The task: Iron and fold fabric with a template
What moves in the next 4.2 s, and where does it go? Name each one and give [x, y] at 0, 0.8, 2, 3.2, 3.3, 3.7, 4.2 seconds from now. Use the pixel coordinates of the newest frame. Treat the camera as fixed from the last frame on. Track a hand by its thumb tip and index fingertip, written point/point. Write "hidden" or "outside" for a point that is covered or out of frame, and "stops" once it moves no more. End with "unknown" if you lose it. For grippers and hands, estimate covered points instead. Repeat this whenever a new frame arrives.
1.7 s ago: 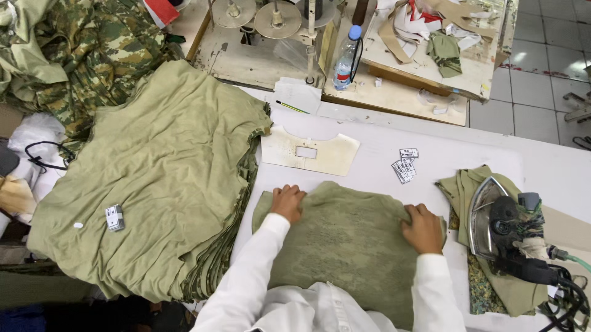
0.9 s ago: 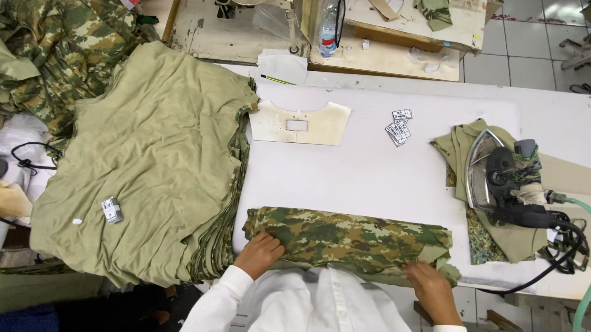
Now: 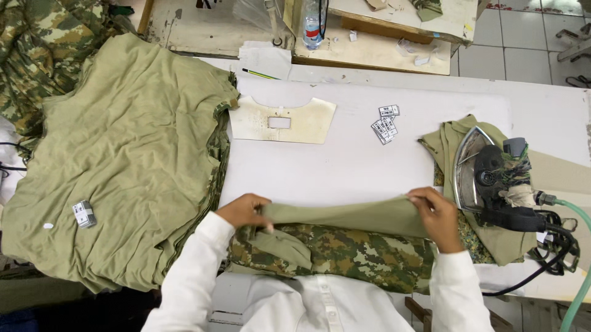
cream neckline template: [282, 124] [282, 124] [331, 196] stops
olive green shirt panel: [344, 217] [337, 201] [335, 215] stops
left hand: [269, 234]/[271, 221] [275, 165]/[268, 151] [302, 186]/[296, 161] [315, 198]/[302, 172] [316, 199]/[303, 171] [316, 198]/[303, 172] [318, 202]/[312, 176]
right hand: [411, 195]/[405, 195] [354, 157]/[360, 141] [355, 200]/[367, 177] [356, 194]/[367, 173] stops

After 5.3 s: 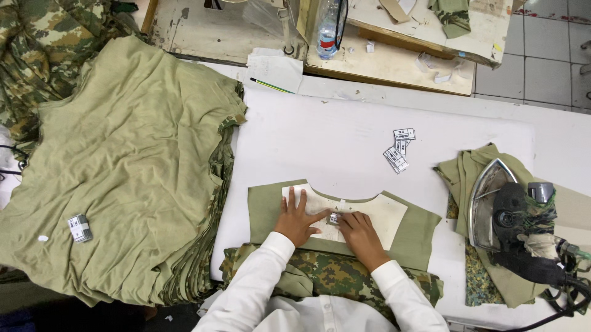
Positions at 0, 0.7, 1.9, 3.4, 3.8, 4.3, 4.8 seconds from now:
cream neckline template: [344, 218] [344, 219] [330, 216] [329, 212] [269, 157] [263, 147] [263, 147]
steam iron: [513, 219] [513, 219] [373, 227] [387, 226] [513, 223] stops
left hand: [320, 232]/[330, 208] [321, 233]/[331, 215] [320, 232]/[330, 212] [297, 195]/[282, 173] [214, 161]/[197, 149] [299, 300]/[310, 280] [286, 292]/[285, 281]
right hand: [338, 226]/[339, 224] [345, 229]/[341, 219] [365, 231]/[384, 212] [396, 212]/[413, 214] [510, 203]/[548, 207] [377, 325]/[380, 308] [375, 288]/[391, 271]

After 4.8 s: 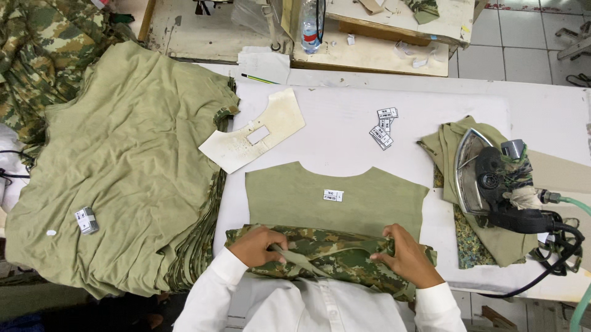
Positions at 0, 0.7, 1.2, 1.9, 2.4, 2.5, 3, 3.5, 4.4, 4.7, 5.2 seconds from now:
cream neckline template: [256, 135] [256, 135] [256, 135] [261, 128] [235, 129] [230, 128] [261, 136] [334, 178] [329, 186] stops
olive green shirt panel: [319, 263] [335, 204] [343, 207] [331, 206] [330, 206] [329, 205] [336, 204] [336, 217] stops
left hand: [286, 262]/[284, 253] [280, 175]/[282, 168] [301, 184]/[307, 166] [233, 144]/[198, 147] [221, 160]/[188, 156] [221, 169]/[192, 162] [245, 179]/[222, 172] [296, 172]/[275, 156] [318, 200]/[309, 175] stops
right hand: [370, 255]/[384, 239] [388, 175]/[386, 172] [400, 199]/[402, 180] [345, 164]/[346, 153] [297, 168]/[296, 168] [298, 168]/[295, 169] [299, 165]/[296, 163] [389, 184]/[396, 171] [348, 197]/[361, 176] stops

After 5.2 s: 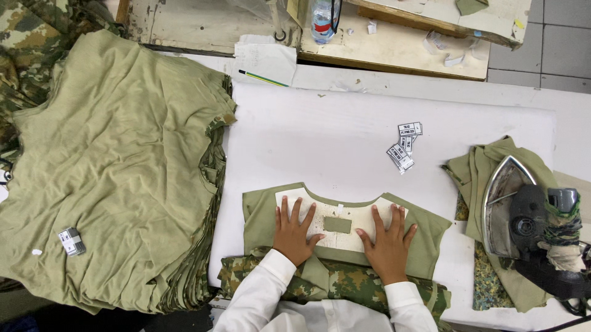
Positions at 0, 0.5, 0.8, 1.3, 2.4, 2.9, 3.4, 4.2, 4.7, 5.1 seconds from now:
cream neckline template: [338, 226] [338, 226] [337, 226] [336, 226] [339, 231] [343, 228] [342, 231] [330, 229] [318, 220] [321, 220]
steam iron: [526, 221] [526, 221] [526, 221] [526, 221] [526, 221] [526, 221] [527, 222] [369, 241] [350, 220] [365, 250]
left hand: [325, 234]/[315, 204] [324, 234]/[315, 204] [325, 234]/[314, 204] [323, 243]/[320, 213] [318, 246]/[326, 221] [319, 245]/[330, 224] [318, 243]/[330, 223] [317, 246]/[328, 226] [295, 213]/[280, 195] [292, 205]/[270, 179]
right hand: [359, 231]/[374, 208] [359, 231]/[372, 209] [359, 231]/[373, 208] [394, 184]/[401, 175] [391, 185]/[387, 188] [348, 242]/[343, 232] [540, 217]/[576, 209] [367, 247]/[381, 228] [337, 213]/[359, 204] [360, 245]/[376, 234]

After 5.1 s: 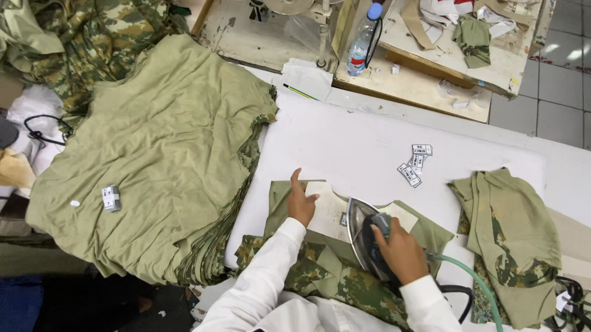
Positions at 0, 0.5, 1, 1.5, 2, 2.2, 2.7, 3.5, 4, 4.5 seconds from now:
cream neckline template: [337, 215] [287, 156] [288, 156] [288, 156] [288, 156] [288, 156] [288, 156] [288, 156] [297, 152] [304, 146]
steam iron: [377, 240] [506, 240] [516, 232] stops
bundle of camouflage fabric panels: [337, 276] [337, 276] [347, 270] [341, 280] stops
olive green shirt panel: hidden hidden [322, 257] [326, 254] [366, 275] [366, 281] [362, 274] [359, 228] [353, 232] [354, 228]
left hand: [315, 195]/[299, 170] [274, 182]/[264, 164] [321, 253]/[316, 246] [295, 242]/[302, 238] [314, 259]/[314, 259] [298, 263]/[299, 267] [287, 246]/[297, 250] [323, 194]/[325, 176] [266, 168]/[237, 156] [274, 153]/[247, 146]
right hand: [375, 228]/[389, 225] [520, 233]/[540, 222] [369, 247]/[368, 250] [356, 277]/[352, 269] [441, 304]/[435, 294] [437, 312]/[441, 317] [439, 305]/[435, 301] [405, 226]/[410, 208] [450, 252]/[448, 242] [427, 241]/[444, 248]

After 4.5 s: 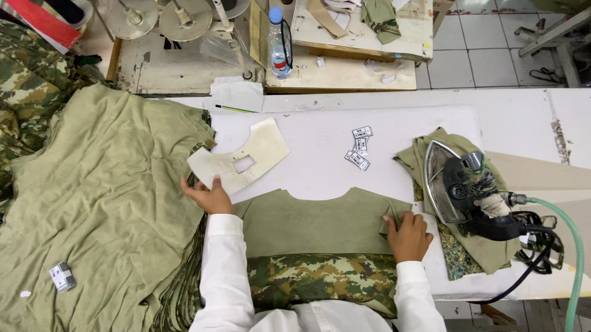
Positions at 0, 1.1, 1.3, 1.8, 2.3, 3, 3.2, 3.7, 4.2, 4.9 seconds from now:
cream neckline template: [243, 162] [318, 217] stops
left hand: [216, 178]/[185, 179] [295, 220]/[289, 197] [302, 227]/[297, 203] [306, 230]/[297, 202] [307, 230]/[297, 203] [306, 230]/[297, 203] [307, 231]/[297, 203] [306, 231]/[300, 205] [307, 234]/[301, 207] [307, 236]/[300, 210]
right hand: [387, 218]/[403, 221] [337, 220]/[351, 195] [338, 222]/[350, 197] [338, 220]/[351, 197] [339, 219]/[350, 195] [338, 220]/[350, 196] [338, 220]/[350, 195] [339, 219]/[350, 195] [343, 213]/[352, 197] [358, 166]/[357, 163]

